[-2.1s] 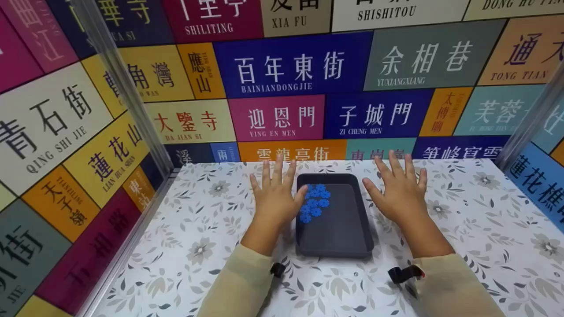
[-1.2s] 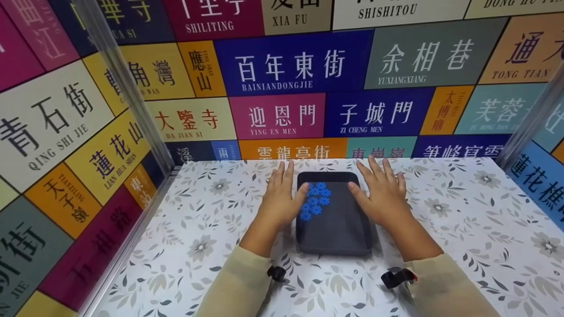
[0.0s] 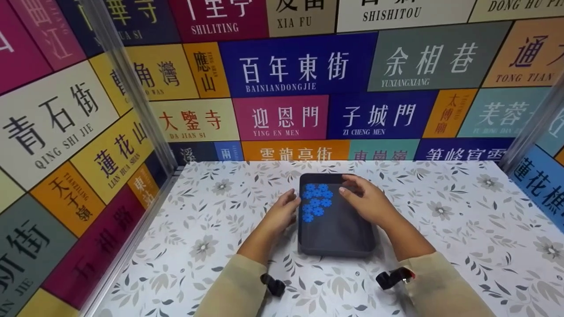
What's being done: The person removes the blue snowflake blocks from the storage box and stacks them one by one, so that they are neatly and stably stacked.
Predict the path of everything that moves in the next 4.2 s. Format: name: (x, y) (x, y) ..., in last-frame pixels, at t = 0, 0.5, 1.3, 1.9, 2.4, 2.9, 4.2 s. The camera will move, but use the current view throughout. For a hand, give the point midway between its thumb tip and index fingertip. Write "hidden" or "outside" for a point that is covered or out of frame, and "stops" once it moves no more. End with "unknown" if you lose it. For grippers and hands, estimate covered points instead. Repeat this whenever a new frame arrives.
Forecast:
left hand: (303, 189) (306, 198) stops
right hand: (346, 178) (338, 180) (335, 180) (333, 185) stops

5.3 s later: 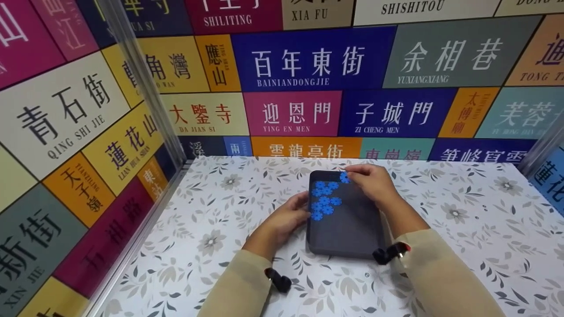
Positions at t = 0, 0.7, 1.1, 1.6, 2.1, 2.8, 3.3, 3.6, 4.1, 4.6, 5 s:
blue snowflake block: (345, 177) (379, 183) (393, 188) (392, 200) (391, 201) (391, 202) (389, 204) (389, 204) (389, 204) hidden hidden
right hand: (353, 167) (387, 173) (400, 180) (401, 191) (402, 194) (402, 193) (397, 185) (390, 180) (379, 177) (356, 176) (353, 169)

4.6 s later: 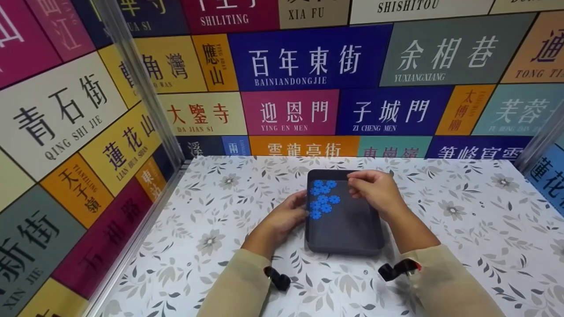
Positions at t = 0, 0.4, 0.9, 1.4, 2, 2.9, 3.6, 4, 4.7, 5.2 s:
blue snowflake block: (334, 199) (334, 199) (334, 199) (334, 199) (334, 199) (334, 197) (331, 195) (328, 186) (367, 179) (391, 189)
right hand: (353, 174) (351, 168) (347, 163) (341, 175) (338, 186) (338, 194) (336, 186) (335, 178) (375, 172) (397, 181)

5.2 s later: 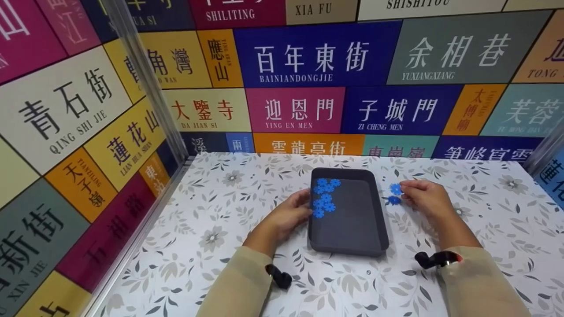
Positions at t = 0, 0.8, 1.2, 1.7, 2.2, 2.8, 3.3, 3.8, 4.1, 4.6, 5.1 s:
blue snowflake block: (397, 189) (394, 198) stops
right hand: (403, 181) (402, 190) (403, 191) (401, 192) (402, 191) (394, 178) (372, 175) (356, 166) (353, 156) (347, 165) (343, 174)

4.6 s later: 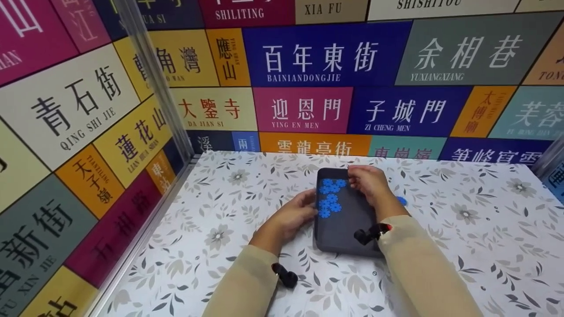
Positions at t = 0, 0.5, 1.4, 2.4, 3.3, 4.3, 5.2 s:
blue snowflake block: (341, 183) (341, 183) (341, 183) (340, 183) (344, 182) (363, 169) (406, 185)
right hand: (353, 165) (350, 174) (348, 176) (349, 178) (350, 177) (372, 161) (414, 178)

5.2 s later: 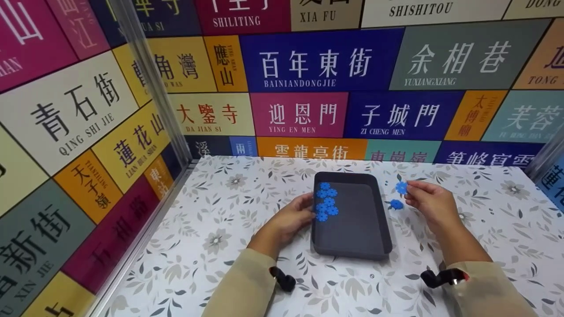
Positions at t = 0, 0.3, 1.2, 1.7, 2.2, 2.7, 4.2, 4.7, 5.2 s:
blue snowflake block: (402, 188) (400, 198) (397, 203) stops
right hand: (409, 181) (407, 192) (408, 196) (408, 197) (406, 190) (375, 184) (338, 195) (339, 202) (339, 207)

